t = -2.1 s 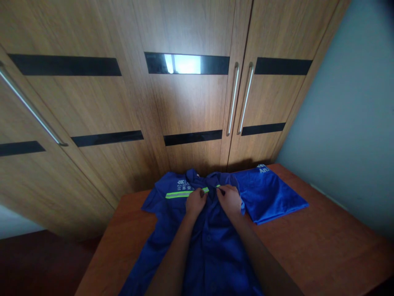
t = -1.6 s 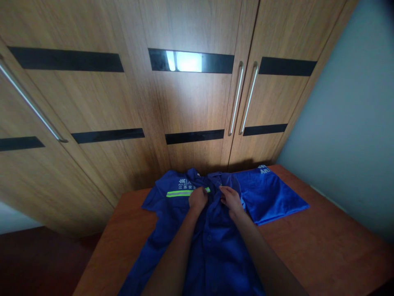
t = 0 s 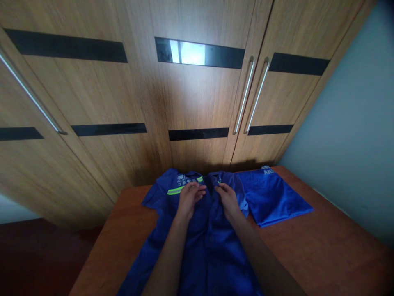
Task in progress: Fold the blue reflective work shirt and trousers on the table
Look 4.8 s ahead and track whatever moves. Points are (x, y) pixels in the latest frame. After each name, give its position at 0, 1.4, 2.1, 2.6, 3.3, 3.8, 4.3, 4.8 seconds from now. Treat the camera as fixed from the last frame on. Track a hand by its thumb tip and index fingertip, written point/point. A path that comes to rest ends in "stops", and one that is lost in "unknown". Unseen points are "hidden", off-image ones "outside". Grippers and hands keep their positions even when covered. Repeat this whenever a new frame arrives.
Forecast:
left hand: (200, 185)/(199, 185) (207, 189)/(208, 189) (207, 190)/(209, 190) (205, 187)/(205, 189) (207, 188)/(207, 189) (205, 203)/(206, 204) (200, 194)/(202, 195) (198, 190)/(201, 186)
right hand: (215, 187)/(213, 185) (212, 192)/(208, 189) (208, 199)/(208, 189) (206, 197)/(205, 187) (209, 185)/(209, 190) (213, 180)/(213, 182) unknown

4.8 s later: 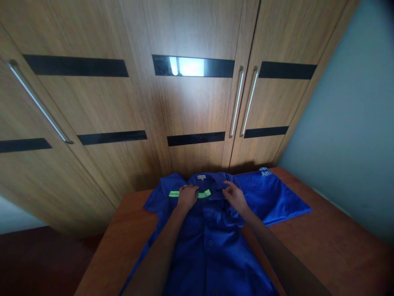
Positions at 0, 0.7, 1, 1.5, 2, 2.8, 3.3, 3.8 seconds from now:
blue reflective work shirt: (202, 235) (201, 231) (197, 233) (197, 242) (203, 223) (196, 221) (197, 223) (198, 224)
left hand: (197, 193)/(200, 189) (187, 182)/(185, 178) (167, 188)/(164, 185) (156, 202)/(154, 199) (139, 174)/(143, 165) (148, 173)/(151, 175) (157, 172)/(154, 174) (142, 187)/(144, 185)
right hand: (224, 189)/(222, 183) (225, 178)/(222, 173) (227, 181)/(226, 179) (231, 180)/(226, 174) (250, 154)/(249, 149) (241, 159)/(237, 162) (225, 163)/(229, 165) (240, 165)/(241, 165)

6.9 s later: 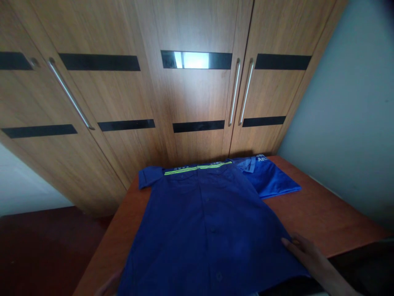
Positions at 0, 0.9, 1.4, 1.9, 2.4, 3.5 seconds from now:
right hand: (283, 239)/(280, 243) (260, 280)/(252, 258) (225, 295)/(222, 291) (223, 269)/(214, 266) (215, 253)/(206, 243) (220, 250)/(218, 255)

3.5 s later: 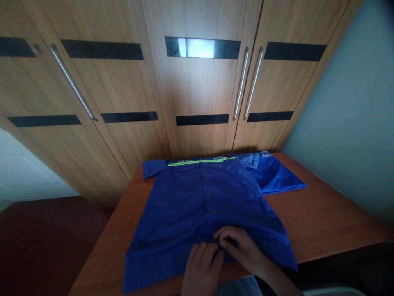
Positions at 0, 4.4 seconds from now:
right hand: (220, 242)/(218, 246) (294, 207)/(289, 204)

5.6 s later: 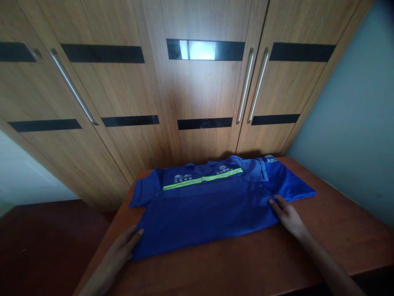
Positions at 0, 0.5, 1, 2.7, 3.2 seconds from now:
blue reflective work shirt: (203, 207) (197, 221) stops
left hand: (149, 227)/(152, 226) (123, 248)/(125, 245) (139, 214)/(137, 211) (140, 187)/(142, 182) (165, 215)/(165, 202)
right hand: (270, 201)/(268, 203) (273, 227)/(271, 228) (254, 196)/(255, 201) (222, 217)/(215, 209) (222, 217)/(215, 209)

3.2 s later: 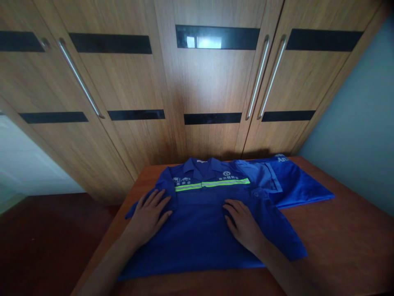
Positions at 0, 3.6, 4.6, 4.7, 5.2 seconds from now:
blue reflective work shirt: (203, 217) hidden (202, 224) stops
right hand: (229, 216)/(222, 207) (201, 192)/(197, 189) (166, 176)/(170, 171) (163, 182)/(170, 174) (173, 187)/(172, 174)

